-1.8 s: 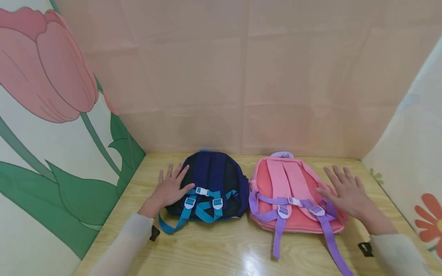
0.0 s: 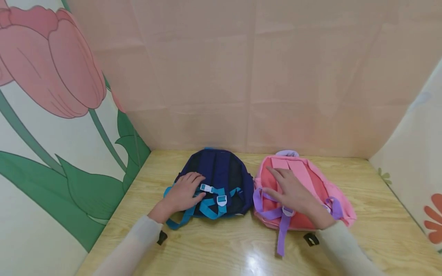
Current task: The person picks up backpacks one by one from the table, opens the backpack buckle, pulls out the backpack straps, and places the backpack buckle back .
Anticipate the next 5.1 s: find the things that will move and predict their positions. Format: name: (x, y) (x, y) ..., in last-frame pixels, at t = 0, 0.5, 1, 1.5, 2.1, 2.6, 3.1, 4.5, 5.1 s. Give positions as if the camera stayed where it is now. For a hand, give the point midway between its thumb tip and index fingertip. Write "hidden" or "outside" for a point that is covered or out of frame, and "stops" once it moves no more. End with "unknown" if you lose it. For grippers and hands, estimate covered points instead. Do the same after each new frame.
right hand: (274, 179) (258, 181) (247, 184) (237, 185) (227, 187) (220, 187) stops

